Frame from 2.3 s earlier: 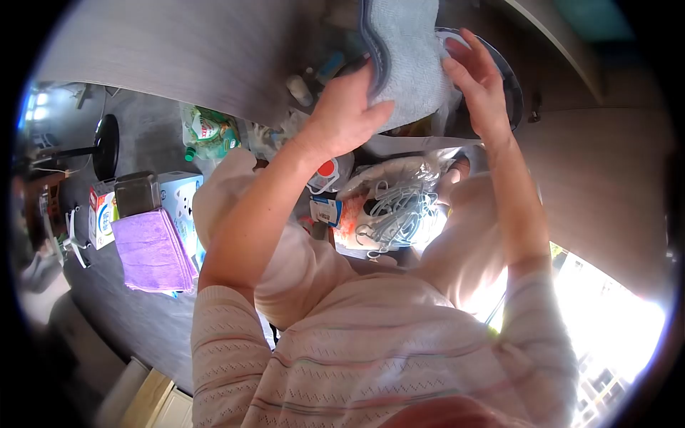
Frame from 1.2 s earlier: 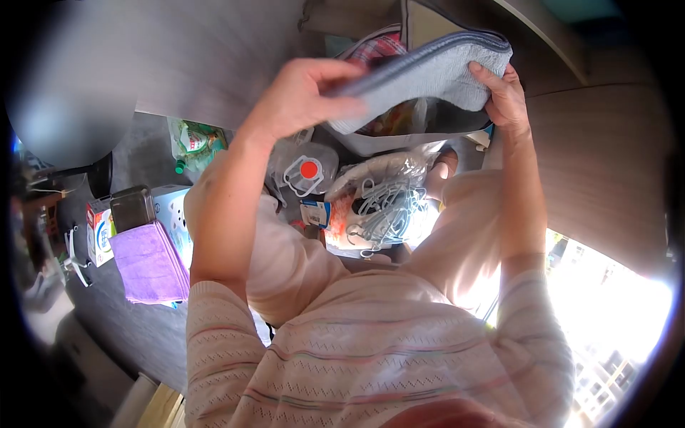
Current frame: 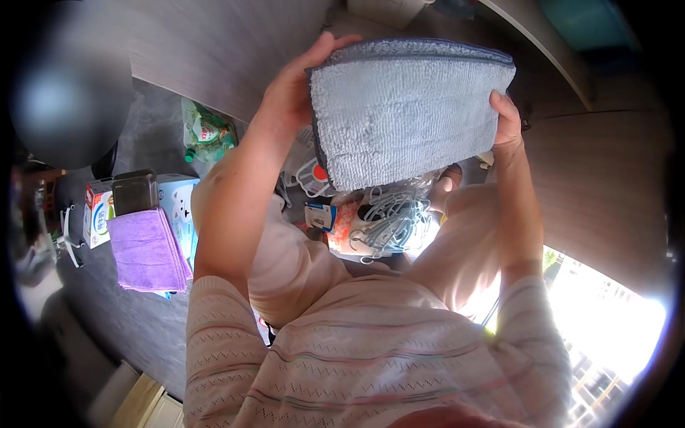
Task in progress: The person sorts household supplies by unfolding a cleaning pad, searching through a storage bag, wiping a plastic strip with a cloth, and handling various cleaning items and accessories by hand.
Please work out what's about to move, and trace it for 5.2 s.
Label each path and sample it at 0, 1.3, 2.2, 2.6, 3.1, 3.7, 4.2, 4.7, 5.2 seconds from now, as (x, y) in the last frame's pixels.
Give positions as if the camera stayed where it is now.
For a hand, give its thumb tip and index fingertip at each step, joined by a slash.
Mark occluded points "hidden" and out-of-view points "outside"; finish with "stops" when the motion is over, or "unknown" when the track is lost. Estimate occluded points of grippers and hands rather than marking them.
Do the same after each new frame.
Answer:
gray mop pads with white backing: (409, 114) (426, 68) (418, 75) (430, 71) (421, 37) (436, 63) (405, 93) (437, 77) (400, 75)
left hand: (325, 34)/(358, 46) (354, 72)/(353, 65) (304, 99)/(284, 71) (382, 123)/(358, 52) (404, 112)/(363, 13) (416, 128)/(394, 43) (319, 60)/(360, 52) (408, 135)/(407, 60) (385, 82)/(387, 70)
right hand: (493, 93)/(470, 72) (481, 54)/(482, 51) (499, 61)/(492, 52) (479, 55)/(464, 49) (469, 44)/(433, 36) (484, 60)/(441, 47) (496, 54)/(469, 43) (479, 56)/(450, 45) (451, 60)/(428, 56)

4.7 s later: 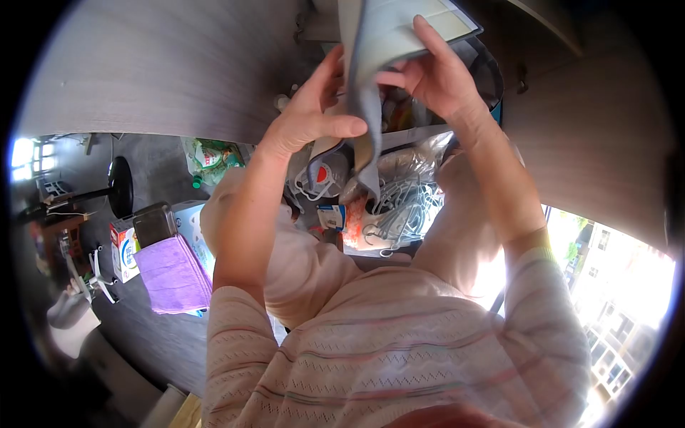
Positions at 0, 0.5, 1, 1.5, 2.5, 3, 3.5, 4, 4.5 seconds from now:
gray mop pads with white backing: (377, 59) (345, 68) (306, 99) (168, 294) (165, 279) stops
large gray storage bag: (433, 112) (433, 112) (433, 112) (433, 112) (402, 58) (410, 60) (405, 69) (389, 74) (398, 73)
red plaid pouch: (348, 122) (348, 122) (348, 122) (348, 122) (367, 73) (435, 75) (444, 90) (421, 109) (440, 58)
clear bag of yellow and red items: hidden hidden hidden hidden (418, 75) (418, 75) (418, 75) (391, 82) (397, 104)
left hand: (362, 125)/(353, 50) (332, 79)/(336, 66) (276, 127)/(276, 100) (131, 329)/(129, 316) (341, 113)/(333, 89) (405, 110)/(410, 88) (422, 118)/(414, 101) (373, 91)/(365, 90) (384, 102)/(380, 86)
right hand: (418, 23)/(389, 22) (391, 37)/(378, 39) (406, 85)/(372, 75) (406, 103)/(374, 90) (420, 119)/(402, 103) (439, 123)/(424, 114) (438, 101)/(419, 89) (453, 101)/(438, 90) (453, 60)/(454, 56)

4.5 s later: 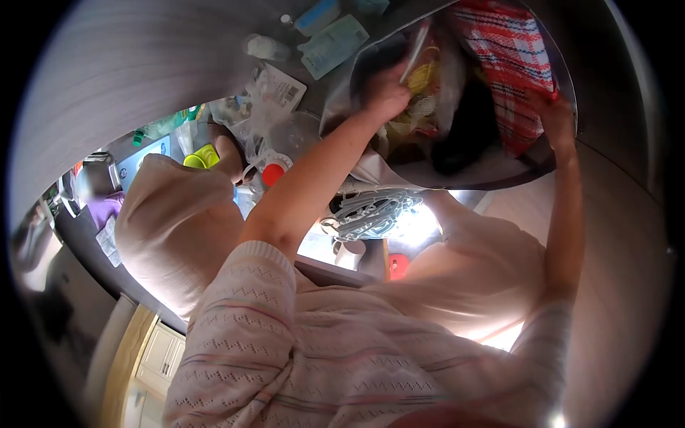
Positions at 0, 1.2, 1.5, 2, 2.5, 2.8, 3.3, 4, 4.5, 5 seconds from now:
large gray storage bag: (449, 96) (458, 126) (453, 122) (448, 126) (453, 131) (454, 131) (450, 130) (451, 130) (456, 122) (460, 123)
red plaid pouch: (508, 70) (505, 88) (509, 85) (520, 97) (527, 107) (527, 109) (524, 103) (524, 102) (527, 104) (529, 108)
clear bag of yellow and red items: (420, 91) (413, 122) (429, 130) (435, 128) (434, 125) (435, 127) (432, 127) (434, 126) (437, 123) hidden
clear zip bag with blue item: hidden hidden hidden hidden hidden hidden hidden hidden (418, 94) (432, 106)
white lace cloth: hidden hidden hidden hidden hidden hidden hidden hidden (403, 120) (412, 131)
left hand: (403, 88)/(408, 62) (447, 131)/(451, 102) (428, 123)/(438, 111) (383, 115)/(386, 109) (391, 104)/(392, 102) (397, 87)/(395, 82) (386, 91)/(389, 84) (392, 96)/(383, 87) (405, 105)/(398, 92) (417, 107)/(416, 99)
right hand: (526, 92)/(529, 84) (439, 100)/(428, 81) (449, 109)/(443, 101) (463, 115)/(464, 110) (459, 115)/(460, 113) (459, 115)/(460, 114) (458, 113)/(460, 113) (458, 112)/(459, 111) (455, 115)/(458, 113) (454, 123)/(455, 98)

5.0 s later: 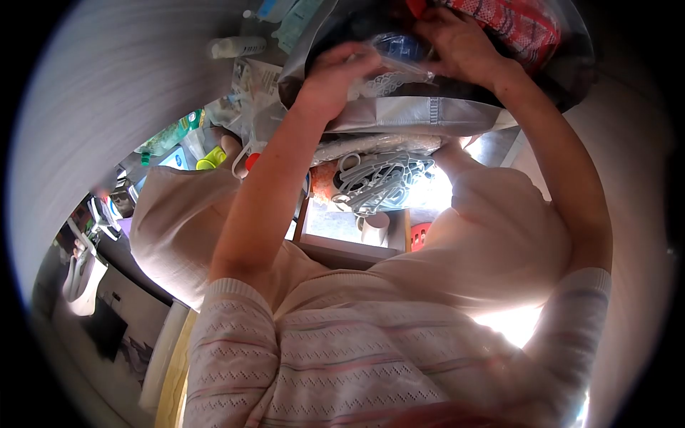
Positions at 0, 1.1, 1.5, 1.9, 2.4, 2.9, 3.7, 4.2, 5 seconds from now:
clear zip bag with blue item: (396, 51) (389, 36) (389, 32) (393, 34) (392, 29) (388, 35) (389, 50) (392, 45) (394, 41)
white lace cloth: (380, 85) (374, 79) (372, 78) (372, 79) (372, 82) (370, 80) (367, 83) (362, 81) (348, 54)
left hand: (374, 57)/(377, 49) (381, 47)/(380, 48) (377, 52)/(376, 49) (379, 59)/(377, 53) (384, 55)/(384, 55) (377, 48)/(374, 47) (363, 60)/(367, 54) (365, 60)/(372, 49) (362, 53)/(365, 43)

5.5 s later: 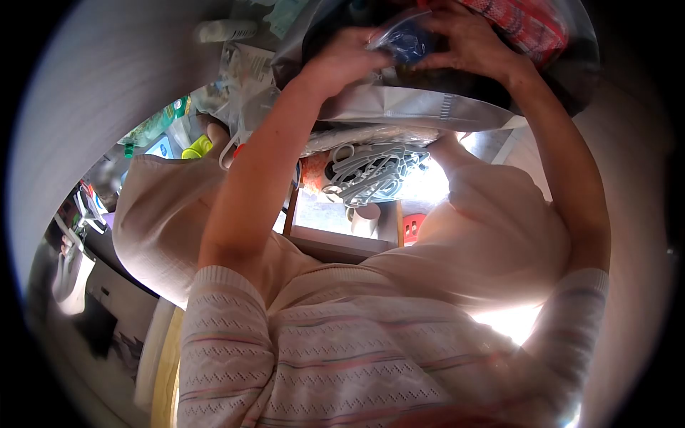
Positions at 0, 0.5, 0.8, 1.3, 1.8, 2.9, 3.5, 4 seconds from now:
large gray storage bag: (437, 62) (433, 57) (432, 54) (432, 50) (427, 52) (436, 58) (434, 65) (432, 55)
red plaid pouch: (521, 24) (509, 15) (507, 10) (501, 5) (504, 11) (508, 13) (504, 16) (511, 16)
clear zip bag with blue item: (407, 41) (425, 55) (432, 58) (434, 57) (432, 57) (429, 59) (426, 56) (423, 52)
left hand: (396, 59)/(400, 50) (361, 46)/(369, 34) (344, 28)/(346, 27) (359, 13)/(363, 12) (359, 11)/(364, 11) (377, 31)/(380, 32) (375, 39)/(373, 39) (372, 44)/(369, 44)
right hand: (426, 66)/(416, 25) (447, 56)/(431, 39) (454, 62)/(434, 41) (457, 63)/(434, 40) (456, 64)/(434, 41) (454, 62)/(428, 38) (447, 64)/(426, 38) (445, 63)/(428, 40)

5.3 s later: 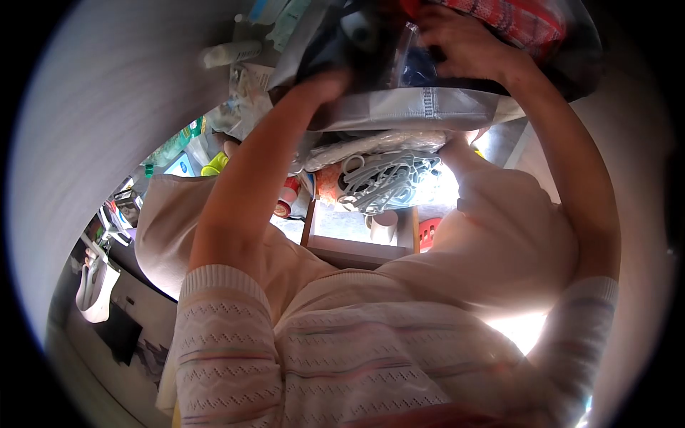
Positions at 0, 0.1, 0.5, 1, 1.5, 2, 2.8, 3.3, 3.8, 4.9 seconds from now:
large gray storage bag: (433, 62) (434, 63) (433, 64) (436, 65) (435, 63) (435, 63) (415, 56) (425, 53) (409, 37) (427, 16)
red plaid pouch: (508, 19) (507, 19) (500, 13) (502, 15) (501, 13) (497, 15) (488, 17) (479, 12) outside outside
clear zip bag with blue item: (414, 61) (414, 61) (415, 66) (419, 67) (417, 68) (412, 64) (407, 64) (403, 68) (386, 66) (378, 66)
white lace cloth: hidden hidden hidden hidden hidden hidden (303, 47) (233, 63) (127, 133) (122, 167)
curved translucent plastic strip: hidden hidden hidden hidden hidden hidden hidden (173, 52) (142, 63) (106, 85)
left hand: (347, 71)/(345, 69) (347, 67)/(341, 65) (369, 72)/(358, 64) (372, 63)/(362, 49) (388, 42)/(374, 22) (356, 64)/(351, 54) (295, 39)/(301, 33) (241, 22)/(248, 19) (112, 75)/(116, 78) (124, 128)/(127, 92)
right hand: (443, 69)/(425, 46) (441, 69)/(424, 47) (444, 66)/(415, 44) (450, 68)/(421, 45) (446, 68)/(418, 44) (440, 70)/(416, 46) (434, 68)/(411, 45) (431, 70)/(407, 46) (421, 74)/(399, 51) (409, 73)/(383, 49)

